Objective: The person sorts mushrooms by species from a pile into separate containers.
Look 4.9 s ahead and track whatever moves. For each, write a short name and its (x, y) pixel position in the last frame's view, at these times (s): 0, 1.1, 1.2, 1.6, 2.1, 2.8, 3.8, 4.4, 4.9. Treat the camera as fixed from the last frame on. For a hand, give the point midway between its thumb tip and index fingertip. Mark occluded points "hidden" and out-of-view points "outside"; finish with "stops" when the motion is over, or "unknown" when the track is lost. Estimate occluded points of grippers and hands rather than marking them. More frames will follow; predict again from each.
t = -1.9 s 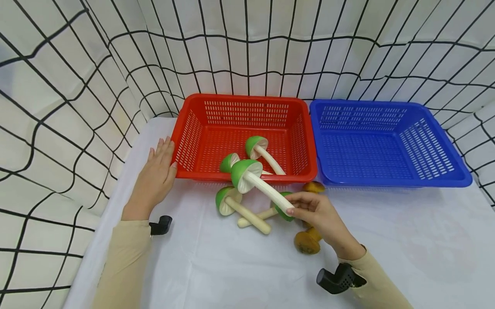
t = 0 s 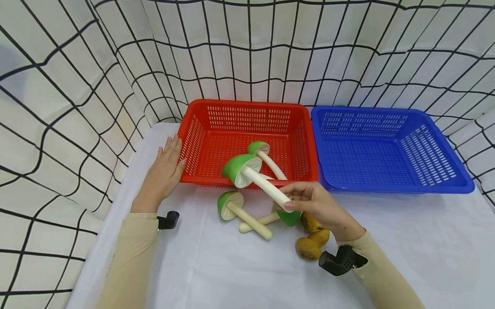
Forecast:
green-capped mushroom with white stem: (254, 177) (246, 132) (246, 128) (242, 123) (233, 125) (216, 139) (214, 152) (228, 148) (228, 148)
right hand: (271, 200) (260, 153) (258, 149) (252, 140) (238, 137) (222, 148) (230, 153) (265, 163) (297, 195)

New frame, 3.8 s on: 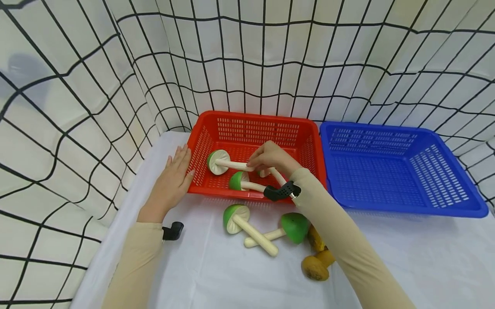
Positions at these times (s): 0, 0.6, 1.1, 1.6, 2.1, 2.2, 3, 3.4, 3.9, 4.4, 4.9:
green-capped mushroom with white stem: (227, 164) (244, 162) stops
green-capped mushroom with cream stem: (282, 232) (282, 232) (282, 232) (282, 232) (282, 232) (282, 232) (282, 232) (282, 232) (282, 231) (291, 225) (301, 224)
right hand: (238, 164) (274, 175) (306, 209) (306, 220) (298, 219) (297, 218) (289, 222) (289, 223) (288, 224) (300, 220) (309, 220)

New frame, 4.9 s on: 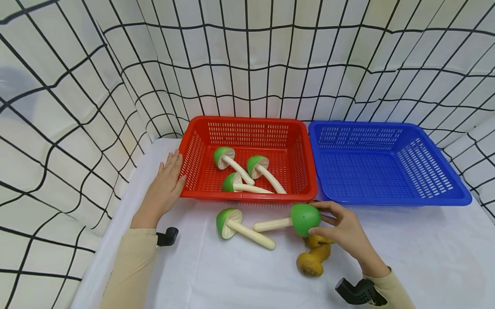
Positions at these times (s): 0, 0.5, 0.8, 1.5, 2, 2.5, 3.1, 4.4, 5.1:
green-capped mushroom with cream stem: (292, 221) (294, 221) (294, 220) (295, 210) (289, 199) (286, 187) (286, 178) (271, 168) (268, 170)
right hand: (300, 217) (302, 216) (303, 215) (303, 206) (298, 194) (295, 183) (294, 173) (277, 160) (272, 161)

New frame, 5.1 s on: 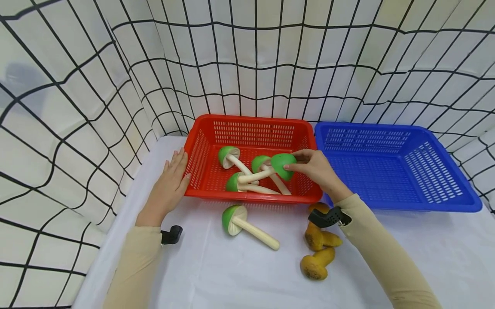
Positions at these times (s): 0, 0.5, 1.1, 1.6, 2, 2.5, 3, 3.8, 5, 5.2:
green-capped mushroom with cream stem: (273, 170) (271, 173) (285, 181) stops
right hand: (278, 162) (275, 161) (278, 162) (282, 172) (283, 182) (287, 198) (277, 218) (264, 231) (259, 239) (259, 240)

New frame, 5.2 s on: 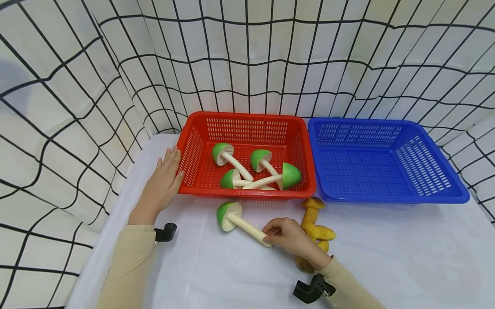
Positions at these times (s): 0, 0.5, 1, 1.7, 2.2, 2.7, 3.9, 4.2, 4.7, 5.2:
green-capped mushroom with long cream stem: (241, 223) (239, 226) (238, 231) (236, 226) (234, 216) (233, 207) (231, 194) (230, 190) (229, 182) (229, 173)
right hand: (253, 236) (251, 238) (252, 239) (253, 234) (253, 227) (252, 219) (251, 207) (251, 203) (248, 196) (247, 186)

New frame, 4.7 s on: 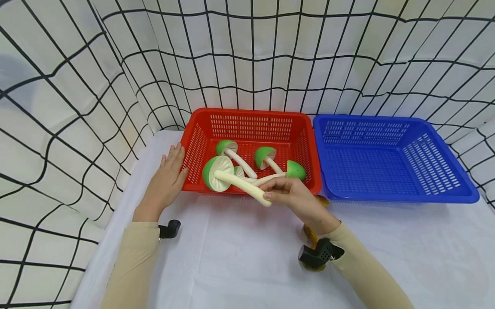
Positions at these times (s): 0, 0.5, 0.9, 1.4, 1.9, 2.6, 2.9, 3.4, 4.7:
green-capped mushroom with long cream stem: (233, 180) (233, 170) (232, 162) (231, 158) (230, 165) (227, 167) (222, 168) (218, 181) (218, 181)
right hand: (252, 194) (250, 184) (250, 176) (245, 170) (241, 171) (237, 170) (241, 168) (284, 163) (430, 162)

